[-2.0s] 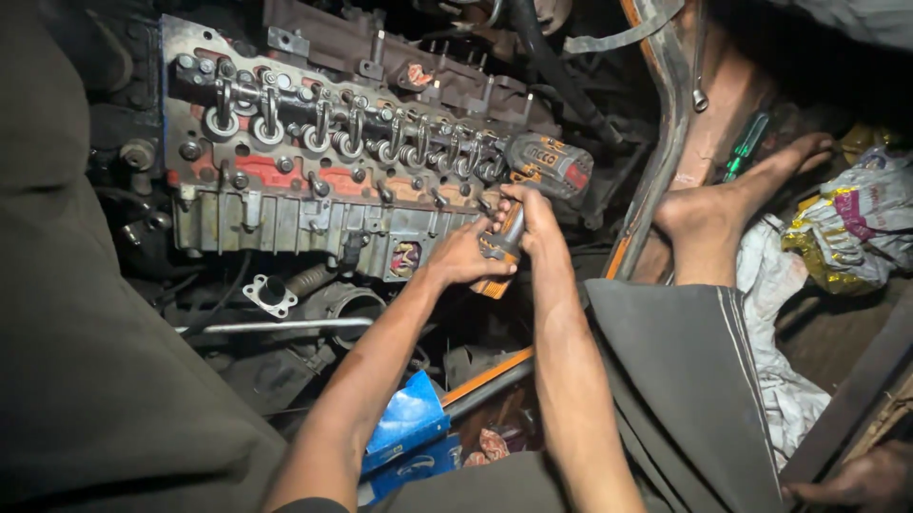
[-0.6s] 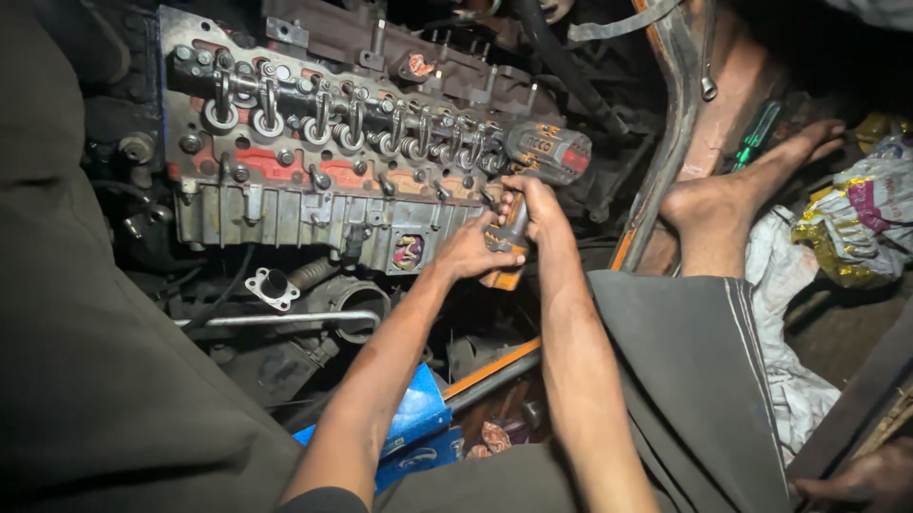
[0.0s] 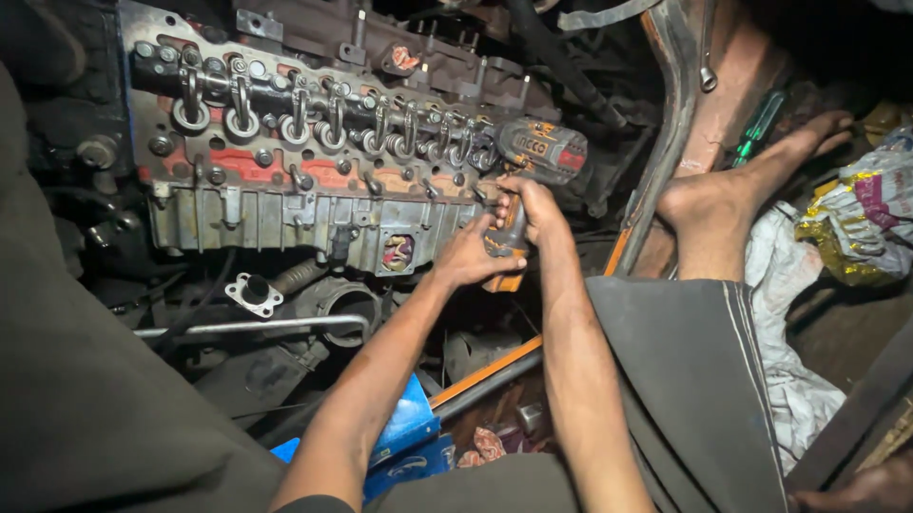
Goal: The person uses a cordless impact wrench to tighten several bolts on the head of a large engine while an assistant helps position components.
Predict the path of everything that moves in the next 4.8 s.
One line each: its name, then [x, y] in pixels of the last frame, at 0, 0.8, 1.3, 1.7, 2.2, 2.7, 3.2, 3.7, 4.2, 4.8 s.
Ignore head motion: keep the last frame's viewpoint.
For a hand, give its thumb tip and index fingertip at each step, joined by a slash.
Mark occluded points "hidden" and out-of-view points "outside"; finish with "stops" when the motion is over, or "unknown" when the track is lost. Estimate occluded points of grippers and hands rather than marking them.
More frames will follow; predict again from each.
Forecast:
grey and orange cordless impact wrench: [535, 160] [534, 168] [538, 164] [529, 164] [383, 194] [364, 206] [344, 202] [352, 212] [334, 195] [327, 123]
left hand: [522, 266]/[495, 223] [501, 192]/[490, 144] [495, 157]/[511, 116] [488, 161]/[504, 113] [319, 197]/[322, 136] [318, 195]/[323, 134] [292, 194]/[318, 129] [311, 206]/[317, 139] [302, 178]/[312, 119] [267, 121]/[290, 60]
right hand: [503, 180]/[501, 187] [506, 188]/[503, 193] [504, 185]/[504, 188] [498, 193]/[498, 193] [370, 246]/[365, 218] [334, 246]/[337, 228] [302, 244]/[307, 224] [320, 246]/[320, 244] [321, 231]/[324, 198] [284, 173]/[303, 172]

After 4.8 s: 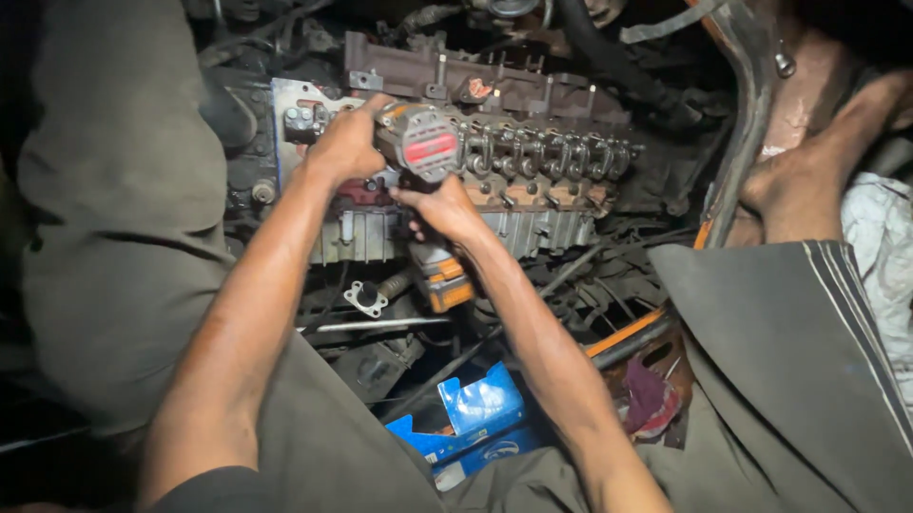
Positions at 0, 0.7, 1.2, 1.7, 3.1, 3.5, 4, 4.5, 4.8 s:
grey and orange cordless impact wrench: [421, 151] [415, 152] [428, 131] [426, 140] [428, 136] [422, 133] [439, 127] [505, 121] [514, 128]
left hand: [374, 155]/[390, 105] [357, 153]/[381, 103] [370, 116]/[388, 82] [402, 94]/[408, 93] [400, 79]/[400, 81] [386, 80]/[397, 87] [413, 62]/[408, 67] [488, 51]/[481, 71] [504, 69]/[491, 86]
right hand: [392, 195]/[404, 193] [373, 186]/[380, 195] [416, 185]/[415, 180] [414, 182]/[407, 179] [431, 178]/[423, 178] [439, 172]/[435, 159] [441, 180]/[442, 152] [483, 175]/[488, 170] [492, 183]/[499, 180]

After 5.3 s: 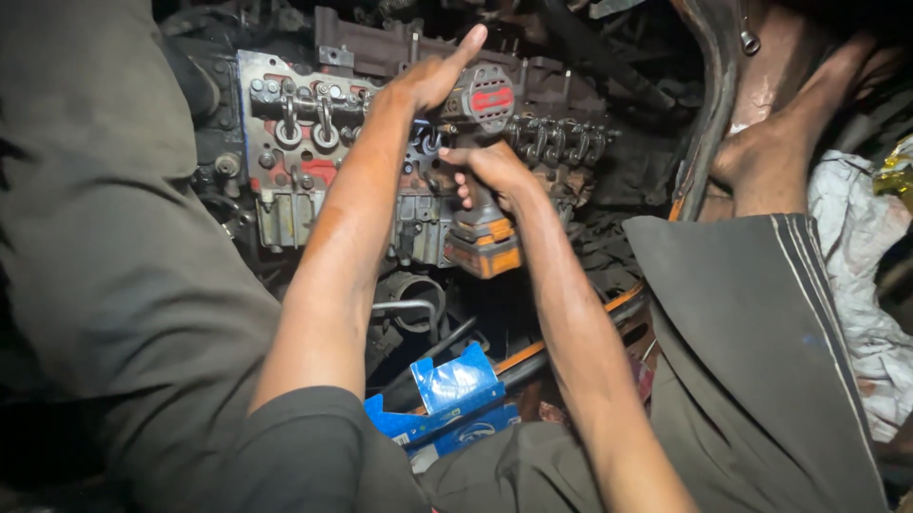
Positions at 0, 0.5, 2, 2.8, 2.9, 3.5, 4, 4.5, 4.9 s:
grey and orange cordless impact wrench: [482, 107] [478, 113] [477, 113] [469, 114] [472, 113] [468, 115] [425, 215] [376, 301] [383, 314]
left hand: [480, 32]/[456, 61] [476, 46]/[458, 66] [506, 114]/[476, 79] [489, 97]/[471, 78] [471, 80]/[463, 71] [428, 71]/[425, 73] [413, 132]/[404, 149] [395, 191]/[397, 202] [423, 212]/[423, 223]
right hand: [441, 153]/[451, 165] [435, 158]/[446, 170] [468, 151]/[470, 141] [471, 150]/[467, 129] [472, 152]/[470, 124] [473, 143]/[478, 125] [462, 216]/[444, 196] [417, 324]/[410, 271] [427, 343]/[425, 286]

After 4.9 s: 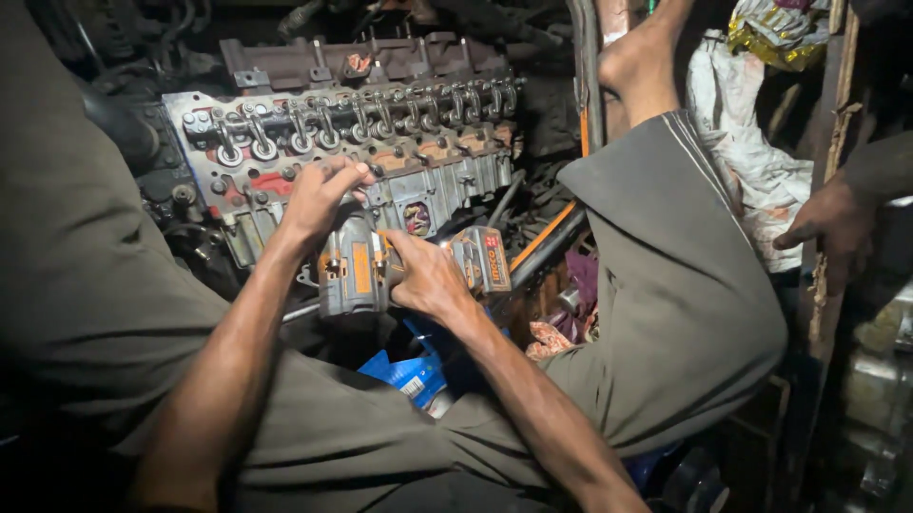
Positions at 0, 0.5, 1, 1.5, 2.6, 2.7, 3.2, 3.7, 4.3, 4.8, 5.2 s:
grey and orange cordless impact wrench: [357, 266] [357, 252] [426, 145] [544, 82] [547, 80] stops
left hand: [360, 168]/[366, 182] [357, 154]/[366, 166] [423, 84]/[423, 98] [542, 35]/[524, 56] [553, 35]/[533, 52] [553, 36]/[533, 55] [552, 40]/[535, 57] [546, 38]/[531, 51] [564, 40]/[546, 57] stops
right hand: [402, 281]/[384, 233] [398, 268]/[383, 219] [423, 160]/[433, 138] [528, 98]/[530, 101] [533, 85]/[520, 92] [530, 90]/[517, 97] [530, 95]/[519, 104] [528, 97]/[518, 103] [540, 98]/[532, 101] [535, 105]/[530, 106] [531, 96]/[528, 97]

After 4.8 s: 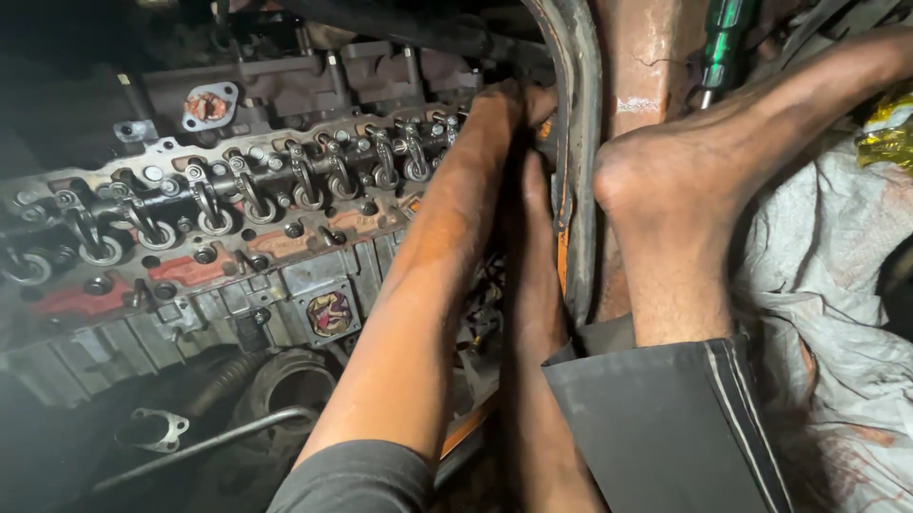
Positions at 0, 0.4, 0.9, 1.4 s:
grey and orange cordless impact wrench: [544, 134] [540, 138] [536, 134] [376, 205]
left hand: [566, 75]/[542, 89] [557, 81]/[534, 93] [548, 83]/[525, 95] [332, 130]/[354, 130]
right hand: [511, 169]/[507, 164] [508, 152]/[507, 146] [499, 153]/[501, 146] [331, 237]/[333, 266]

